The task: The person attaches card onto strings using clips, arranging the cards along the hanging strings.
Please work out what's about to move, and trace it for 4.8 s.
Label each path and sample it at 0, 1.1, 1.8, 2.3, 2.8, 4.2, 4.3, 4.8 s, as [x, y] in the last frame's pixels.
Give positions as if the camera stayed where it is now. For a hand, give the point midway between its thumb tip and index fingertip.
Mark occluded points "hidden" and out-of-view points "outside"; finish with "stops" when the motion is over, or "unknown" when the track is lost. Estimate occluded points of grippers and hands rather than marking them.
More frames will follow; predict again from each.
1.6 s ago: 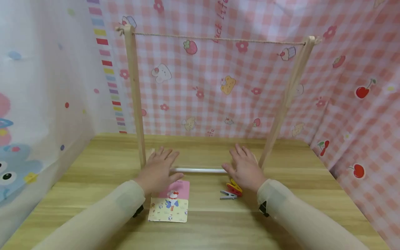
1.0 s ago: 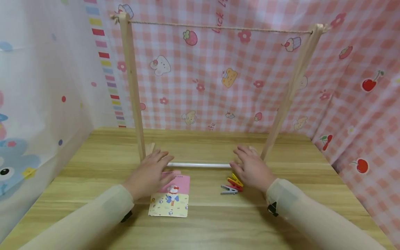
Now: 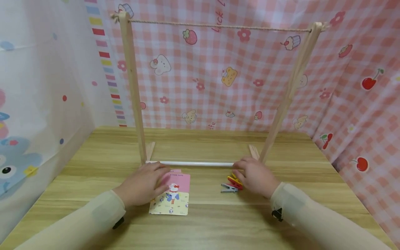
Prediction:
pink and yellow rabbit card: [171, 194] [172, 197] [172, 197] [172, 195] [172, 194] [174, 188] [175, 186] [177, 170]
yellow clothespin: [235, 178] [232, 180] [233, 180] [234, 181] [235, 182] [237, 166] [236, 164] [232, 153]
left hand: [171, 176] [170, 184] [170, 181] [170, 179] [169, 179] [170, 168] [170, 165] [168, 152]
right hand: [230, 169] [229, 178] [231, 179] [233, 179] [234, 179] [233, 165] [233, 163] [229, 151]

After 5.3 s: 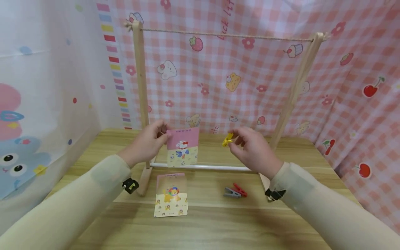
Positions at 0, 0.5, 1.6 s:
pink and yellow rabbit card: [182, 147] [183, 124] [182, 97]
yellow clothespin: [228, 140] [222, 116] [213, 79]
left hand: [173, 133] [171, 111] [168, 81]
right hand: [227, 139] [221, 118] [214, 81]

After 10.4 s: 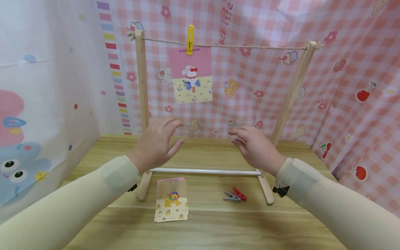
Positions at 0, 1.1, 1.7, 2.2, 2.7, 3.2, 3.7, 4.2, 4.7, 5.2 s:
left hand: [184, 132] [181, 175] [177, 191] [176, 194] [176, 194] [178, 190] [178, 189] [177, 189] [172, 188] [172, 188]
right hand: [228, 136] [233, 174] [230, 185] [231, 190] [231, 190] [231, 190] [233, 188] [235, 190] [236, 189] [235, 186]

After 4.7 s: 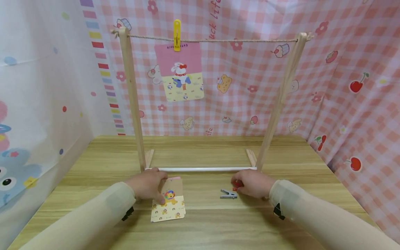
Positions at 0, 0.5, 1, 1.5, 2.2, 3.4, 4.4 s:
tan and yellow lion card: [168, 199] [169, 199] [171, 198] [173, 197] [176, 195] [185, 184] [190, 170]
red clothespin: [238, 185] [237, 183] [237, 180] [237, 177] [236, 176] [233, 168] [235, 158]
left hand: [168, 187] [168, 188] [171, 185] [173, 179] [174, 171] [180, 164] [183, 157]
right hand: [232, 186] [232, 183] [232, 180] [233, 179] [232, 176] [231, 167] [233, 157]

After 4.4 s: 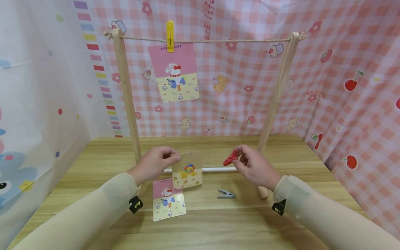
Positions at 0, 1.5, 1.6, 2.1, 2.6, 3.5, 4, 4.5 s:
tan and yellow lion card: [187, 171] [197, 145] [197, 142] [200, 133] [202, 122] [208, 104] [211, 93] [212, 82]
red clothespin: [231, 158] [235, 132] [235, 130] [236, 121] [237, 110] [239, 93] [244, 79] [247, 62]
left hand: [180, 158] [187, 134] [187, 132] [189, 124] [190, 115] [196, 98] [199, 86] [200, 75]
right hand: [230, 157] [235, 133] [235, 131] [236, 121] [237, 111] [241, 94] [245, 81] [249, 66]

